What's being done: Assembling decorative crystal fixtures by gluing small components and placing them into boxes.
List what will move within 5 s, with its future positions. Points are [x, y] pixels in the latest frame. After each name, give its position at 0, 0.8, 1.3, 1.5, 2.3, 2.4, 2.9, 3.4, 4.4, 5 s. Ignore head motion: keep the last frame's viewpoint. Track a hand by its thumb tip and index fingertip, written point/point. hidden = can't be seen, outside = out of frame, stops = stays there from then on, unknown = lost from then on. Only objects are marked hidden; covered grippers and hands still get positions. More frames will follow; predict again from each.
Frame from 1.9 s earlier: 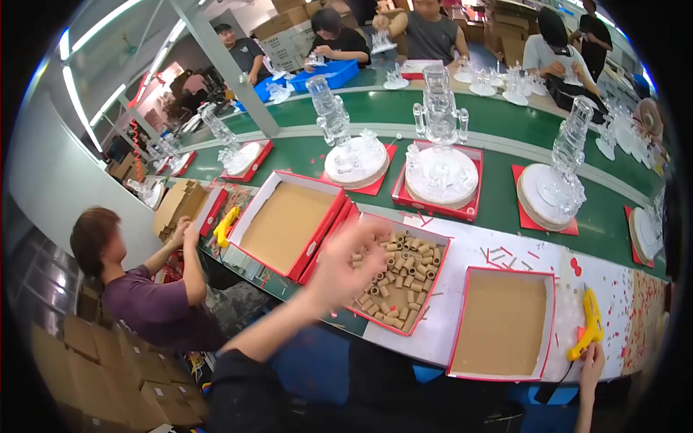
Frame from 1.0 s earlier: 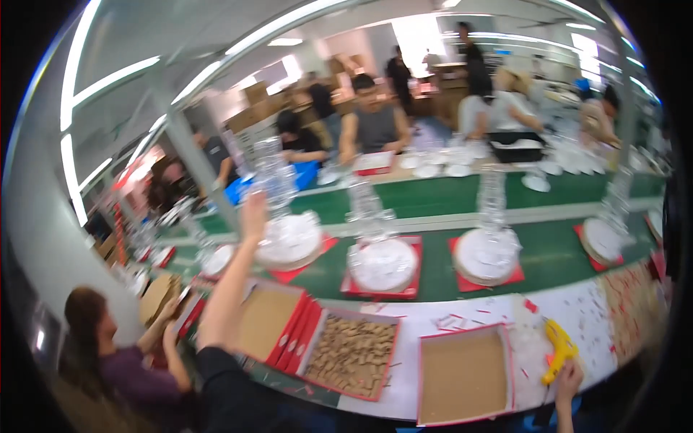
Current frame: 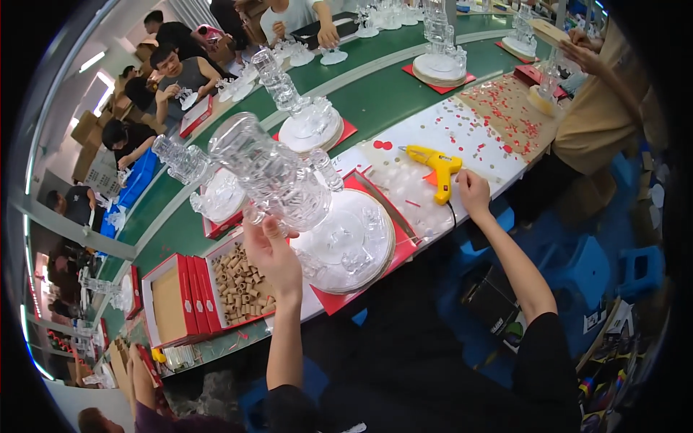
clear crystal tower fixture on round white base: [309, 211] [353, 191] [329, 209] [330, 220] [334, 227] [332, 225] [348, 225] [353, 223] [353, 223] [338, 247]
shallow red cardboard box: [374, 222] [374, 222] [374, 222] [358, 241] [349, 248] [350, 249] [346, 250] [346, 250] [356, 245] [338, 260]
left hand: [265, 217]/[264, 203] [317, 194]/[324, 194] [322, 203]/[314, 188] [321, 215]/[313, 199] [304, 233]/[304, 220] [284, 222]/[290, 209] [344, 226]/[346, 212] [336, 226]/[331, 216] [343, 313]/[341, 294] [320, 318]/[320, 307]
right hand: [461, 171]/[460, 178] [469, 174]/[464, 176] [415, 221]/[414, 208] [408, 241]/[410, 229] [402, 259]/[404, 236] [402, 251]/[405, 233] [356, 205]/[349, 195] [347, 228]/[329, 211] [413, 267]/[403, 251] [346, 260]/[335, 199]

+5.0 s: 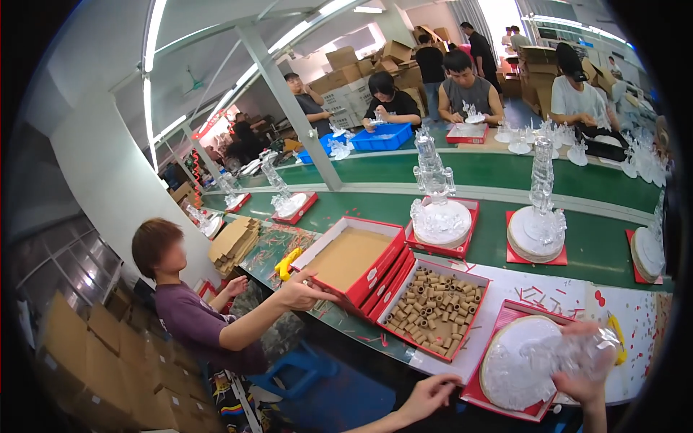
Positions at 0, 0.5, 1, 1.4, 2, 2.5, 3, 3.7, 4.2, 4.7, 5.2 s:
clear crystal tower fixture on round white base: [541, 359] [504, 429] [507, 402] [550, 367] [540, 300] stops
shallow red cardboard box: [518, 363] [485, 406] [463, 391] [498, 372] [519, 334] stops
yellow hot glue gun: [617, 338] [617, 338] [617, 338] [617, 338] [617, 338] [615, 345] [623, 366] [545, 394] stops
small brown cardboard tube: hidden hidden hidden hidden hidden hidden [439, 340] [481, 354] [482, 357] stops
left hand: [452, 386]/[460, 379] [437, 406]/[451, 402] [460, 379]/[473, 373] [453, 356]/[468, 350] [433, 331]/[432, 318] [434, 335]/[434, 326] [435, 348]/[442, 334] [479, 357]/[479, 343] [481, 362]/[483, 349] stops
right hand: [548, 377]/[575, 326] outside [580, 424]/[604, 367] [627, 351]/[631, 305] [588, 325]/[600, 299] [599, 370]/[604, 378] [599, 392]/[604, 383] [533, 419]/[528, 395] stops

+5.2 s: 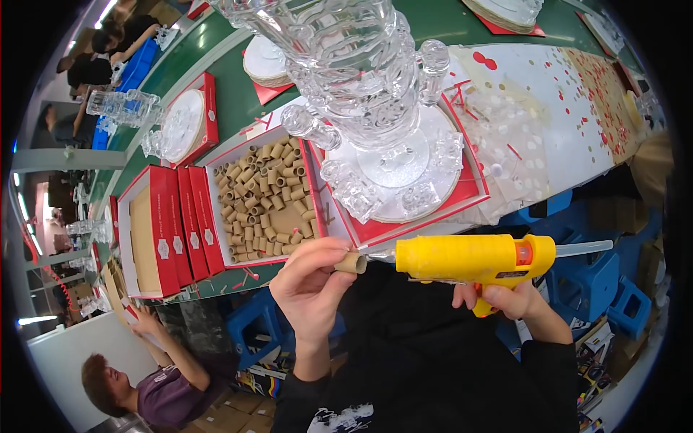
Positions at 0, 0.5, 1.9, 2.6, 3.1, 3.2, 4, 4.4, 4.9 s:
yellow hot glue gun: [483, 262] [499, 261] [533, 134] stops
small brown cardboard tube: [351, 263] [365, 242] [509, 228] [487, 210] [480, 209] [478, 209] [472, 213] stops
small white plastic cap: [496, 170] [496, 170] [496, 170] [458, 212] [461, 211] [466, 213] [470, 209] stops
left hand: [355, 271]/[337, 252] [363, 253]/[357, 230] [501, 223]/[502, 198] [445, 220]/[450, 199] [450, 218]/[456, 200] [451, 218]/[458, 201] [455, 222]/[459, 203] stops
right hand: [483, 294]/[461, 265] [500, 275]/[474, 236] [516, 229]/[513, 224] [496, 212]/[491, 205] [487, 220]/[493, 206] [486, 219]/[492, 206] [482, 220]/[487, 208] [481, 222]/[486, 210] [488, 219]/[493, 206]

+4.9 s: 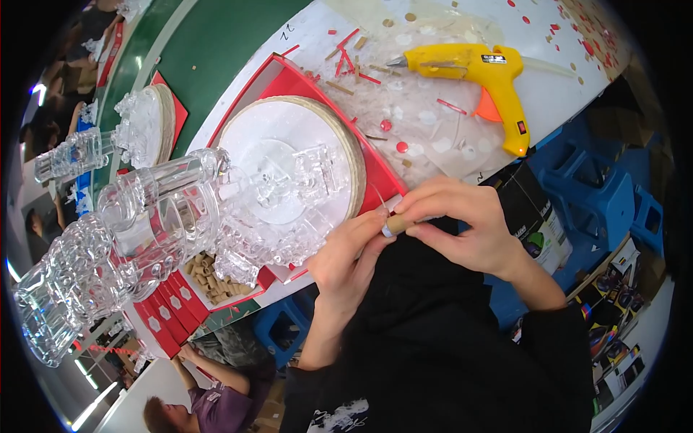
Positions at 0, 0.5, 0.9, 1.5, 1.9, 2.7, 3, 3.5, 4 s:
yellow hot glue gun: [479, 70] [477, 71] [527, 180] [498, 211] [490, 202] [495, 210] [495, 217] [526, 139] [517, 55]
small brown cardboard tube: [397, 224] [375, 211] [378, 212] [373, 217] [371, 218] [370, 216] [371, 214] [378, 199] [376, 199]
small white plastic cap: [388, 231] [362, 223] [365, 223] [360, 227] [359, 226] [358, 226] [360, 226] [366, 212] [367, 208]
left hand: [386, 232]/[378, 217] [366, 225]/[351, 211] [363, 226]/[348, 212] [355, 229]/[343, 214] [361, 228]/[345, 214] [360, 228]/[344, 214] [362, 227]/[345, 215] [368, 218]/[354, 206] [370, 212]/[356, 207]
right hand: [420, 226]/[418, 215] [497, 102]/[516, 85] [529, 237]/[506, 187] [503, 261]/[479, 219] [496, 252]/[471, 207] [498, 261]/[478, 218] [496, 265]/[479, 231] [515, 185]/[509, 144] [501, 85]/[492, 63]

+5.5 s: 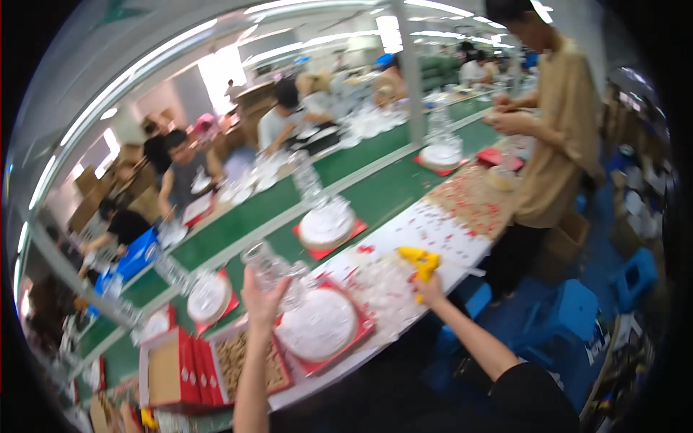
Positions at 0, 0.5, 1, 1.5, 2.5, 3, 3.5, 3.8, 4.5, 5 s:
clear crystal tower fixture on round white base: [295, 301] [254, 239] [252, 243] [216, 277] stops
shallow red cardboard box: [322, 325] [270, 260] [267, 262] [232, 292] stops
yellow hot glue gun: [421, 263] [425, 263] [434, 264] [442, 252] [438, 252] [439, 254] [390, 280] [352, 306] [351, 309] [384, 284]
shallow red cardboard box: [166, 370] [166, 370] [166, 370] [166, 370] [201, 315] [353, 318] [346, 324] [344, 328] stops
left hand: [286, 277]/[261, 261] [241, 218]/[236, 210] [240, 215]/[229, 208] [275, 327]/[259, 298] [231, 371]/[232, 357] [371, 360]/[374, 349] [337, 361]/[330, 358] [333, 362]/[327, 364] stops
right hand: [415, 279]/[414, 274] [417, 278]/[416, 273] [427, 280]/[429, 271] [436, 270]/[436, 260] [434, 268]/[433, 259] [435, 268]/[436, 260] [392, 307]/[389, 292] [355, 326]/[354, 317] [354, 330]/[356, 324] [384, 304]/[387, 299]

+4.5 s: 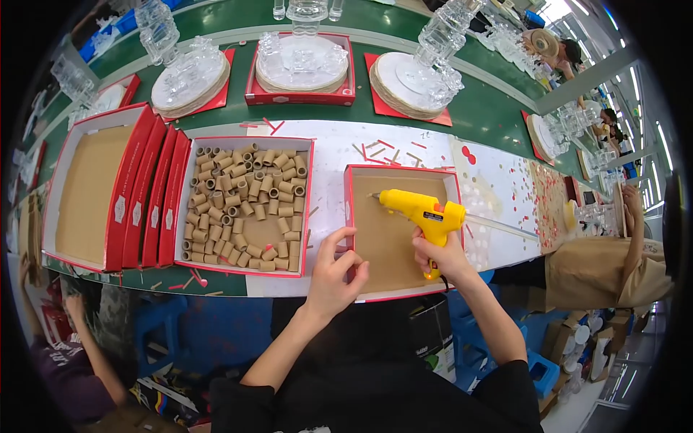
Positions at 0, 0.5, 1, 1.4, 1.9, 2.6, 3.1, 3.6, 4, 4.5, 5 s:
yellow hot glue gun: [427, 214] [481, 221] [478, 218] [474, 240] [458, 250] [442, 292] [434, 288] [439, 289] [483, 291] [485, 289] [492, 281]
right hand: [415, 243]/[418, 235] [467, 241]/[467, 235] [465, 238]/[467, 236] [463, 264]/[461, 251] [447, 277]/[448, 270] [437, 322]/[431, 302] [427, 318]/[426, 309] [434, 319]/[432, 310] [473, 316]/[471, 303] [475, 315]/[476, 305] [485, 303]/[482, 290]

